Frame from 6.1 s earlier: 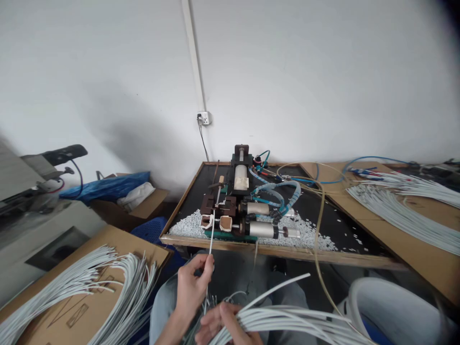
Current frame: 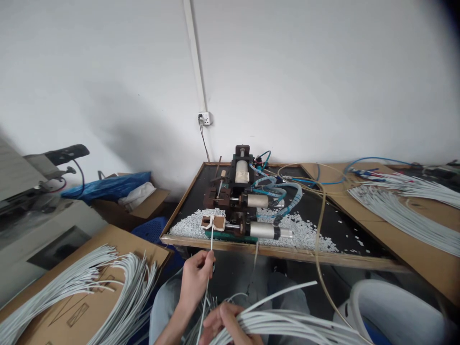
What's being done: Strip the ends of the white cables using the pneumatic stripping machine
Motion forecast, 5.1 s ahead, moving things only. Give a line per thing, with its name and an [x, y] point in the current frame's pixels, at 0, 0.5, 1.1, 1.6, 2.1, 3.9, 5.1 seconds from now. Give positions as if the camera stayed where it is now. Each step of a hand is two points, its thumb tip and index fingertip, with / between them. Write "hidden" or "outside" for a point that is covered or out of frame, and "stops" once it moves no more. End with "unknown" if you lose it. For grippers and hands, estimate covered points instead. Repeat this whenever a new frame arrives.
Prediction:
bundle of white cables: hidden [272, 322] [257, 290] [264, 325] [263, 325] hidden [253, 303]
left hand: [215, 252]/[214, 265] [219, 261]/[224, 257] [243, 299]/[244, 323] [217, 241]/[219, 253] [218, 238]/[222, 245] [238, 295]/[243, 285] [240, 263]/[248, 273]

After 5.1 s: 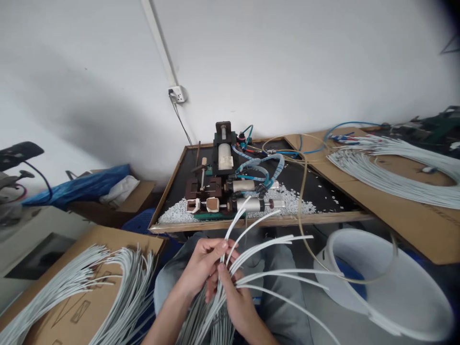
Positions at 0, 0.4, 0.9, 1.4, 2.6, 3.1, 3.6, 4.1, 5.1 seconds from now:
bundle of white cables: [243, 271] [239, 270] [246, 271] [248, 271] [254, 271] [252, 273] [251, 274] [252, 278] [256, 280]
white cable: [226, 240] [211, 239] [200, 234] [202, 232] hidden hidden hidden hidden hidden
white cable: hidden hidden hidden hidden [221, 235] [203, 232] [204, 236] [200, 230] [194, 230]
left hand: [227, 240]/[237, 247] [214, 229]/[221, 234] [205, 219]/[208, 221] [207, 217]/[209, 219] [222, 241]/[231, 252] [206, 221]/[211, 224] [206, 236]/[215, 243] [204, 222]/[208, 224] [197, 221]/[200, 216]
right hand: [221, 263]/[213, 269] [224, 258]/[213, 263] [230, 256]/[216, 259] [232, 255]/[218, 258] [220, 264]/[207, 287] [235, 254]/[217, 255] [234, 254]/[215, 259] [236, 254]/[216, 260] [230, 264]/[211, 285]

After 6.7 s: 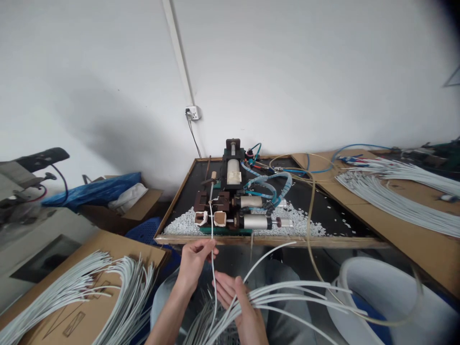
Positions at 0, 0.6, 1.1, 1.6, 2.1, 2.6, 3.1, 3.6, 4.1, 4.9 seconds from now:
bundle of white cables: [259, 297] [259, 296] [258, 300] [262, 303] [263, 303] [264, 316] [253, 291] [255, 306] [256, 308] [267, 281]
white cable: [213, 247] [210, 247] [209, 247] [211, 245] [209, 244] [233, 255] hidden hidden hidden hidden
white cable: [262, 257] [262, 257] [262, 257] [263, 257] [264, 257] [264, 260] [213, 246] [208, 247] [208, 246] [202, 245]
left hand: [217, 240]/[217, 250] [214, 239]/[214, 249] [211, 242]/[215, 248] [212, 244]/[216, 247] [208, 243]/[216, 250] [224, 253]/[233, 252] [214, 243]/[223, 248] [212, 234]/[216, 237] [211, 232]/[215, 235] [204, 233]/[212, 234]
right hand: [240, 274]/[219, 274] [239, 274]/[218, 275] [235, 275]/[215, 291] [236, 278]/[216, 302] [237, 280]/[218, 306] [231, 286]/[211, 316] [217, 284]/[204, 311] [231, 279]/[213, 275] [230, 280]/[213, 276] [236, 278]/[229, 334]

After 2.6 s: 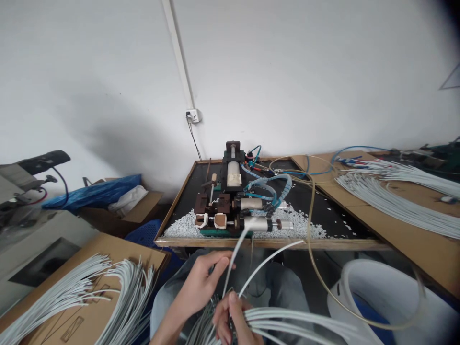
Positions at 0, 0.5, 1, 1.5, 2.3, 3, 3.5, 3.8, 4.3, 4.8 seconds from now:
bundle of white cables: [264, 319] [254, 294] [256, 309] [257, 311] [267, 284] [243, 285] [253, 291] [257, 297] [259, 298] [261, 300]
white cable: [264, 262] [213, 248] [208, 249] [208, 249] [202, 247] hidden hidden hidden hidden hidden
white cable: hidden hidden hidden hidden hidden [231, 263] [209, 251] [207, 249] [210, 250] [206, 246]
white cable: hidden hidden hidden hidden hidden [237, 258] [251, 250] [255, 252] [258, 252] [259, 252]
left hand: [224, 255]/[233, 254] [214, 245]/[223, 250] [212, 236]/[216, 239] [212, 234]/[215, 237] [204, 235]/[212, 236] [231, 270]/[234, 286] [211, 237]/[215, 246] [209, 230]/[213, 238] [214, 238]/[220, 247] [208, 236]/[211, 241]
right hand: [231, 289]/[211, 320] [217, 286]/[204, 314] [231, 282]/[214, 277] [230, 283]/[213, 279] [236, 281]/[229, 338] [223, 286]/[221, 312] [242, 266]/[228, 264] [246, 270]/[230, 269] [248, 271]/[231, 270] [250, 271]/[232, 271]

